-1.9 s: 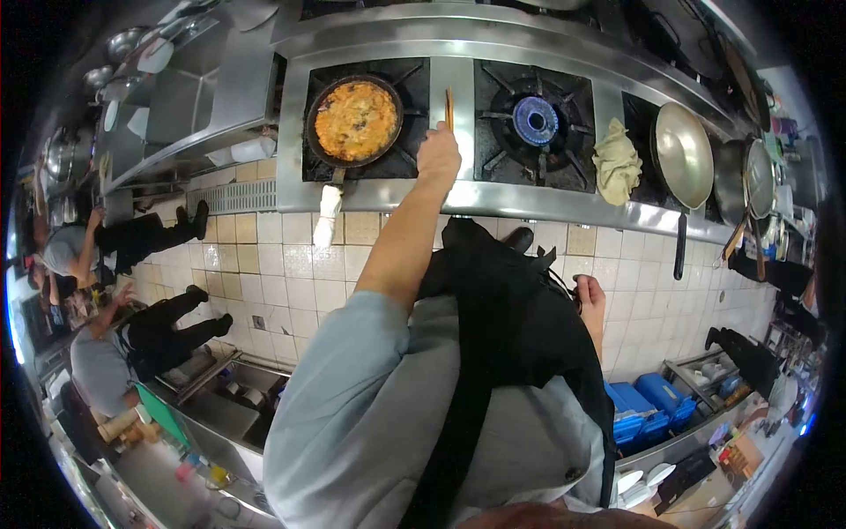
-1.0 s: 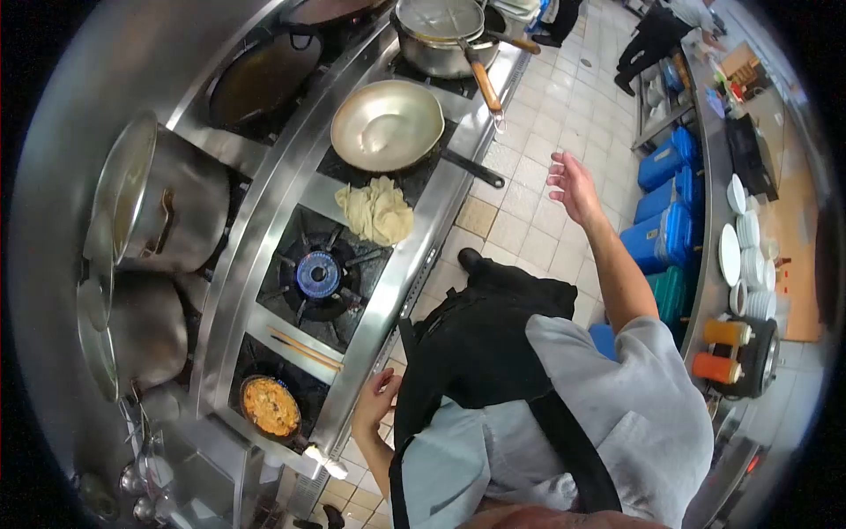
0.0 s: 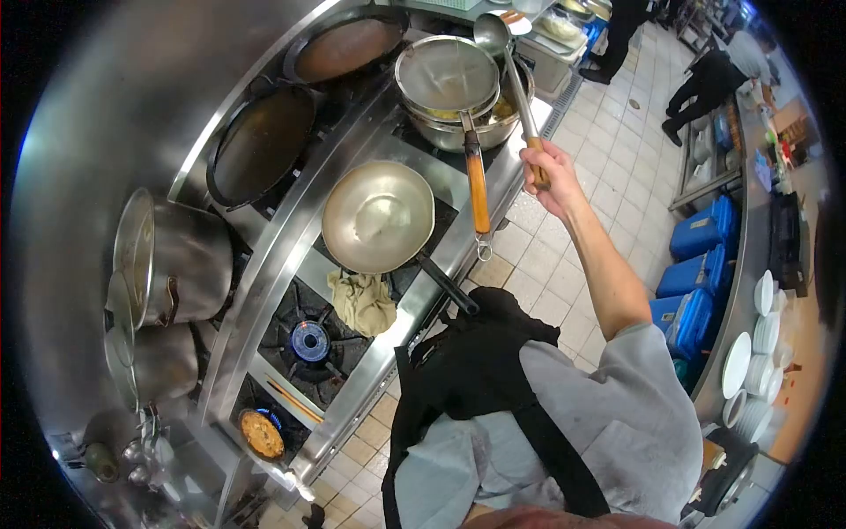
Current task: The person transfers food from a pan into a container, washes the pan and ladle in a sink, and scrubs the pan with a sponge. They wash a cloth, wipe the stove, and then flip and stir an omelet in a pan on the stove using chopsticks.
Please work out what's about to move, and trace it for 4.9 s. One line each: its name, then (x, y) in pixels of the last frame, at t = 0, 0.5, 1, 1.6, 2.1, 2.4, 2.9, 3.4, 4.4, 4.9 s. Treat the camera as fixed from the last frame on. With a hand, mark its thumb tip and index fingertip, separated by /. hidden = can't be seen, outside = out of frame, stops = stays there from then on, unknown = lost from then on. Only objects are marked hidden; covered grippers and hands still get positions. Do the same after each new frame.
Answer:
steel ladle with wooden handle: (518, 95) (456, 70) (377, 71) (363, 75) (376, 54) (344, 113) (279, 349) (265, 428) (414, 203) (486, 132)
left hand: (388, 435)/(381, 432) (402, 449)/(394, 448) (452, 479)/(451, 480) (461, 480)/(460, 480) (453, 474)/(451, 476) (451, 462)/(451, 465) (445, 462)/(446, 463) (453, 461)/(458, 460) (405, 426)/(407, 425) (426, 434)/(425, 434)
right hand: (526, 155)/(524, 152) (479, 122)/(463, 113) (379, 98)/(382, 98) (372, 97)/(374, 97) (393, 78)/(390, 78) (395, 145)/(372, 151) (296, 383)/(293, 383) (287, 448)/(284, 443) (462, 294)/(438, 266) (504, 194)/(493, 179)

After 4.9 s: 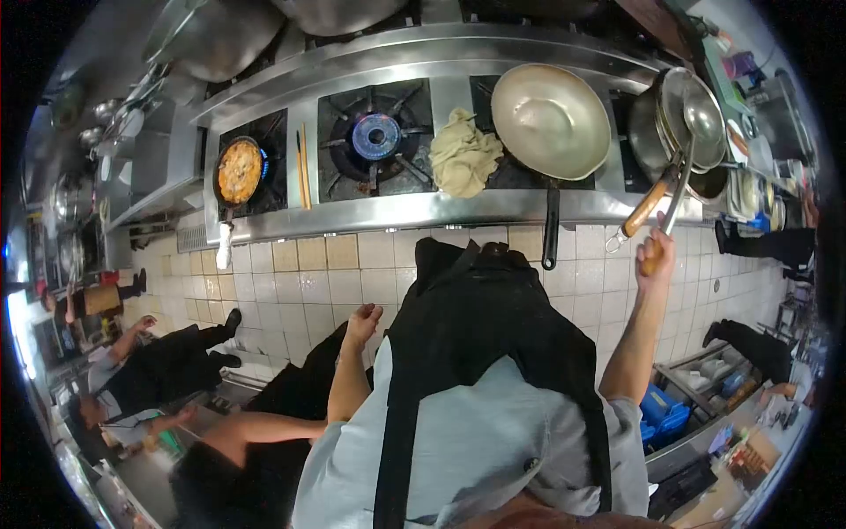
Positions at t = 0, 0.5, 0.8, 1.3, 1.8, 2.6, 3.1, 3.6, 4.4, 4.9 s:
silver wok with black handle: (551, 122) (551, 122) (552, 123) (554, 146) (576, 192) (591, 293) (597, 294) (579, 296) (569, 235) (554, 158)
pale yellow-green cloth: (463, 155) (463, 155) (463, 155) (441, 81) (564, 88) (615, 168) (530, 208) (616, 93) (484, 52) (446, 74)
left hand: (379, 308)/(374, 306) (418, 252)/(407, 244) (465, 191)/(452, 149) (435, 87)/(425, 60) (564, 71)/(560, 67) (617, 188)/(623, 163) (528, 216)/(549, 206) (608, 90)/(632, 85) (468, 50)/(488, 26) (449, 102)/(459, 77)
right hand: (661, 231)/(660, 212) (651, 249)/(631, 233) (575, 232)/(550, 229) (534, 252)/(535, 252) (523, 303)/(525, 303) (512, 344)/(510, 346) (521, 357)/(521, 358) (499, 351)/(498, 351) (507, 343)/(508, 341) (531, 267)/(532, 267)

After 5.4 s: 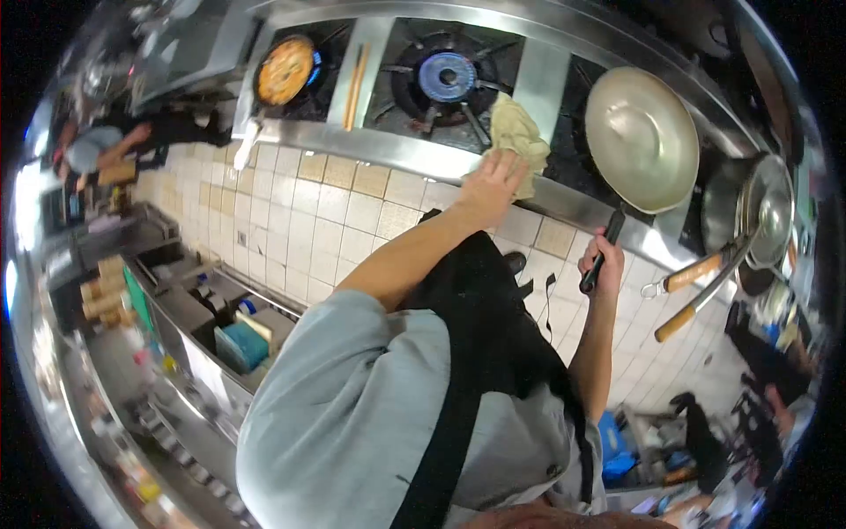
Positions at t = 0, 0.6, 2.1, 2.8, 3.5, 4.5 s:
pale yellow-green cloth: (517, 140) (486, 157) outside (267, 29) (203, 117) (204, 46)
left hand: (509, 194)/(524, 162) (461, 199)/(479, 179) (254, 10)/outside (253, 48)/(268, 27) (198, 122)/(202, 108) (204, 53)/(202, 46)
right hand: (601, 237)/(598, 230) (616, 309)/(603, 294) (498, 261)/(493, 269) (404, 234)/(403, 247) (409, 218)/(410, 230) (372, 231)/(375, 240)

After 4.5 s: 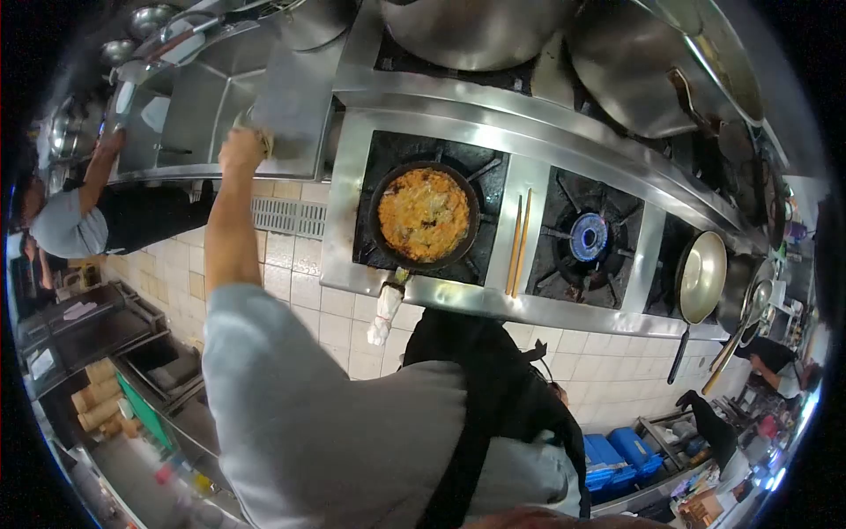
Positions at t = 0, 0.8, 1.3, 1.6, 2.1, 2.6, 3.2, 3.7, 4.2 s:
pale yellow-green cloth: (254, 135) (364, 440) (401, 483) (370, 447) (353, 435) (369, 454) (396, 447) (389, 440) (384, 440)
left hand: (256, 147)/(248, 134) (361, 442)/(360, 438) (405, 486)/(393, 485) (370, 462)/(360, 456) (354, 444)/(340, 435) (376, 456)/(369, 451) (400, 459)/(390, 455) (394, 450)/(381, 444) (392, 451)/(375, 444)
right hand: (545, 385)/(544, 390) (551, 354)/(556, 358) (554, 379)/(558, 382) (532, 398)/(537, 400) (504, 412)/(510, 413) (513, 385)/(518, 383) (509, 367)/(513, 363) (521, 363)/(525, 360) (515, 360)/(518, 356)

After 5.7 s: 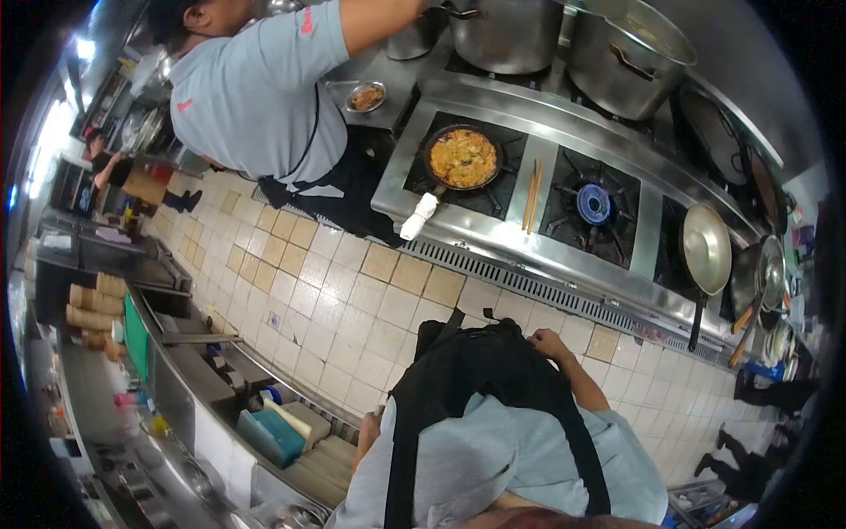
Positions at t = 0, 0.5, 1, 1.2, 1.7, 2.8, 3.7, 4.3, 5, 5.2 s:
pale yellow-green cloth: (379, 413) (389, 415) (391, 416) (391, 419) (394, 416) (406, 411) (378, 418) (321, 288) (293, 150) (334, 98)
left hand: (381, 401)/(373, 398) (393, 420)/(385, 420) (396, 423)/(389, 420) (399, 423)/(392, 420) (399, 426)/(387, 423) (413, 420)/(401, 418) (380, 424)/(368, 418) (305, 308)/(304, 281) (277, 191)/(263, 182) (268, 199)/(260, 201)
right hand: (528, 339)/(532, 343) (522, 332)/(527, 337) (523, 336)/(529, 341) (524, 336)/(530, 340) (524, 331)/(527, 332) (534, 327)/(542, 330) (521, 336)/(526, 342) (347, 256)/(350, 262) (289, 154)/(295, 146) (328, 105)/(339, 98)

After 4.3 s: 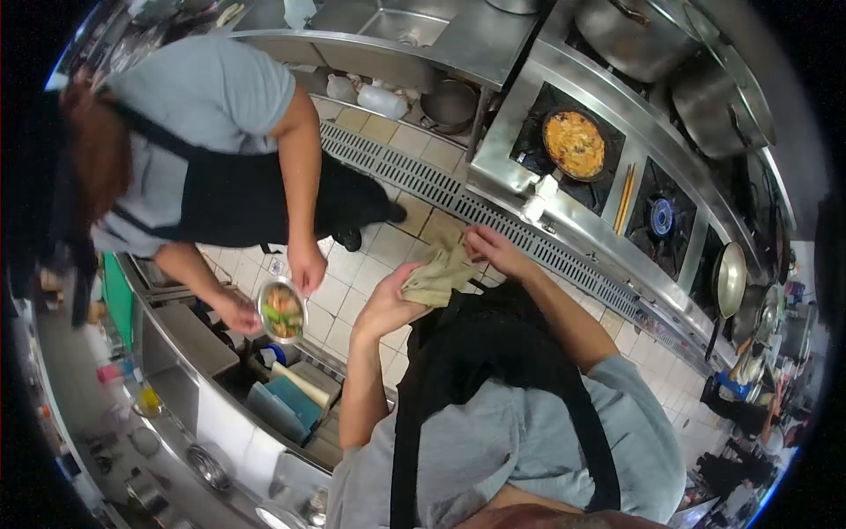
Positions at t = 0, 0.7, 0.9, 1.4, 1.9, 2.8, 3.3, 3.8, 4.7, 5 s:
pale yellow-green cloth: (440, 274) (427, 85) (470, 34) (451, 38) (452, 18) outside (444, 17) outside outside outside
left hand: (431, 303)/(425, 266) (397, 137)/(364, 116) (354, 139)/(332, 139) (306, 228)/(298, 234) (250, 120)/(246, 124) outside outside outside outside outside
right hand: (473, 237)/(464, 240) (426, 90)/(424, 79) (465, 40)/(473, 35) (446, 47)/(456, 37) (447, 18)/(463, 17) (443, 4)/(458, 1) (425, 20)/(437, 22) outside outside outside

